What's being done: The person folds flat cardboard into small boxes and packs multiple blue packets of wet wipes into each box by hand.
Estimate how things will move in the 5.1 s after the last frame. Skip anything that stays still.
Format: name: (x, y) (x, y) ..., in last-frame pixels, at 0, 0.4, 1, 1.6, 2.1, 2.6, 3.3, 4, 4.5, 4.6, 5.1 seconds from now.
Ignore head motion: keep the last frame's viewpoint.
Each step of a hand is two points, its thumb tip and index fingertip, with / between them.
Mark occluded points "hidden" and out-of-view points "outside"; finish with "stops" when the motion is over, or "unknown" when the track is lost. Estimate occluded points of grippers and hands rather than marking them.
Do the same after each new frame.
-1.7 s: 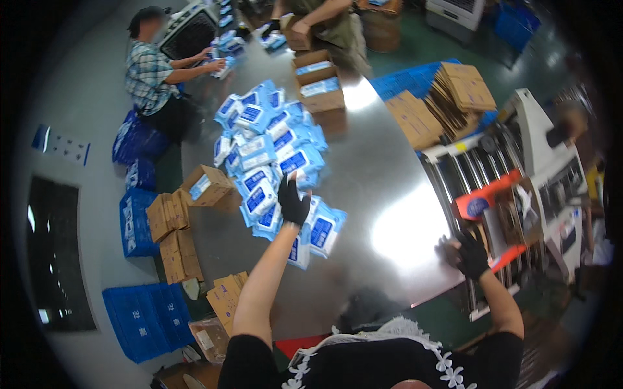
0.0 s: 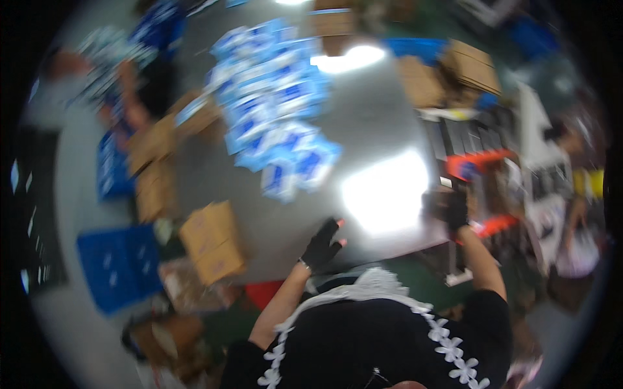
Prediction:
small brown cardboard box: (212, 241) (213, 240) (217, 241) (279, 262) (287, 246) (287, 247) (286, 249) (291, 240) (322, 239) (315, 238) (324, 240)
blue wet wipes packet: (279, 178) (279, 178) (279, 178) (279, 178) (279, 178) (279, 178) (279, 178) (318, 151) (326, 246) (324, 243) (335, 240)
blue wet wipes packet: (313, 163) (313, 163) (313, 163) (313, 163) (313, 163) (313, 163) (321, 155) (338, 143) (328, 224) (330, 222) (334, 224)
left hand: (342, 243)/(340, 222) (203, 247)/(190, 244) (239, 240)/(217, 233) (296, 236)/(283, 216) (299, 211)/(298, 206) (303, 259)/(286, 225) (286, 236)/(283, 224) (286, 232)/(283, 221) (319, 216)/(322, 216) (315, 216)/(321, 213) (333, 249)/(327, 238)
right hand: (446, 199)/(444, 195) (266, 240)/(271, 224) (264, 225)/(273, 211) (296, 259)/(302, 231) (323, 235)/(321, 229) (333, 213)/(328, 207) (295, 188)/(303, 184) (321, 146)/(329, 146) (340, 255)/(330, 229) (337, 256)/(328, 234) (342, 249)/(344, 239)

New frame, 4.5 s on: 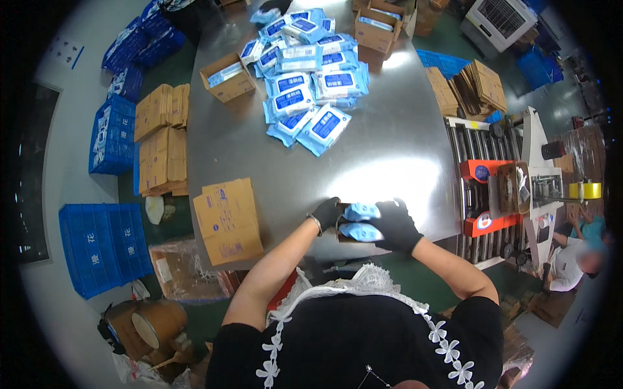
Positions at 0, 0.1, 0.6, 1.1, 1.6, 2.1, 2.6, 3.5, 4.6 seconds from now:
small brown cardboard box: (358, 224) (361, 219) (364, 221) (435, 212) hidden hidden hidden hidden hidden
small brown cardboard box: (228, 221) (228, 221) (228, 221) (228, 221) (236, 217) (302, 214) (340, 213) (327, 208) (335, 220)
blue wet wipes packet: (290, 124) (290, 124) (290, 124) (290, 124) (290, 124) (290, 124) (290, 124) (290, 124) (305, 137)
left hand: (344, 205)/(345, 206) (343, 204)/(347, 203) (362, 237)/(357, 226) (410, 233)/(409, 212) (223, 234)/(203, 230) (298, 230)/(278, 214) (315, 224)/(313, 205) (317, 233)/(303, 207) (309, 225)/(300, 213)
right hand: (372, 242)/(365, 215) (369, 242)/(363, 220) (372, 236)/(375, 227) (417, 213)/(427, 193) (363, 216)/(363, 201) (311, 227)/(310, 216) (357, 208)/(362, 186) (343, 201)/(339, 197) (320, 136)/(293, 128)

